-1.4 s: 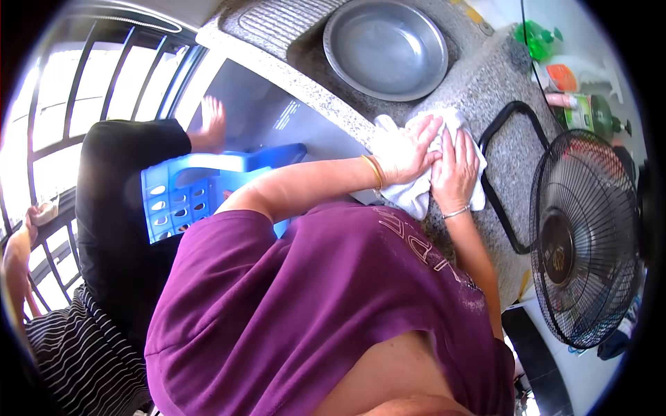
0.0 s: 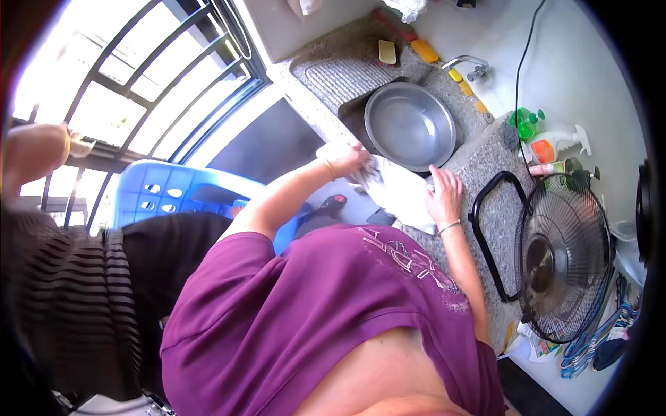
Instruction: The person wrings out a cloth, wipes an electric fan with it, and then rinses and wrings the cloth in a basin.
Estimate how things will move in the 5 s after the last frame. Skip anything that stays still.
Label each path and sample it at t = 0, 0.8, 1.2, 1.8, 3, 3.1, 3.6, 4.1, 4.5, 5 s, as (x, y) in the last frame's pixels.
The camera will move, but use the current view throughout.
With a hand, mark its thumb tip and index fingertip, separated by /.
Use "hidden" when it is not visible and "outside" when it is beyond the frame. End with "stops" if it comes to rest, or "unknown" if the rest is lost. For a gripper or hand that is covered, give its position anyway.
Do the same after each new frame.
white cloth: (393, 189) (300, 60) (304, 69) (320, 65) (369, 66) (387, 71) (420, 80) (413, 103) (409, 121) (398, 123)
left hand: (357, 162)/(365, 152) (300, 61)/(294, 57) (310, 83)/(303, 75) (332, 69)/(327, 60) (369, 56)/(374, 59) (386, 52)/(391, 62) (406, 67)/(408, 64) (395, 80)/(396, 74) (386, 104)/(388, 98) (391, 103)/(387, 105)
right hand: (426, 185)/(433, 167) (426, 185)/(429, 179) (427, 185)/(429, 180) (429, 182)/(431, 181) (408, 134)/(408, 136) (410, 105)/(403, 111) (450, 90)/(443, 86) (439, 104)/(447, 111) (391, 149)/(401, 141) (404, 138)/(409, 138)

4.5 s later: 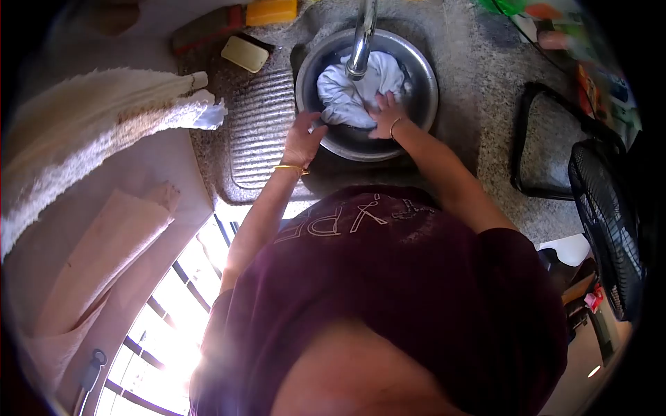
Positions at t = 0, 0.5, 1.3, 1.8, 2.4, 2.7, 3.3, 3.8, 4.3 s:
white cloth: (357, 89) (349, 98) (361, 97) (315, 112) (357, 98) (323, 110) (362, 99) (316, 107) (358, 101)
left hand: (326, 124)/(316, 107) (325, 109)/(320, 101) (331, 97)/(328, 91) (313, 79)/(334, 84) (317, 93)/(312, 96) (316, 86)/(331, 92) (318, 101)/(323, 104) (315, 80)/(336, 84) (321, 101)/(321, 99)
right hand: (373, 128)/(369, 101) (369, 96)/(371, 85) (391, 84)/(391, 77) (302, 138)/(297, 122) (381, 95)/(387, 83) (318, 134)/(313, 123) (387, 84)/(398, 76) (291, 134)/(290, 122) (384, 100)/(391, 94)

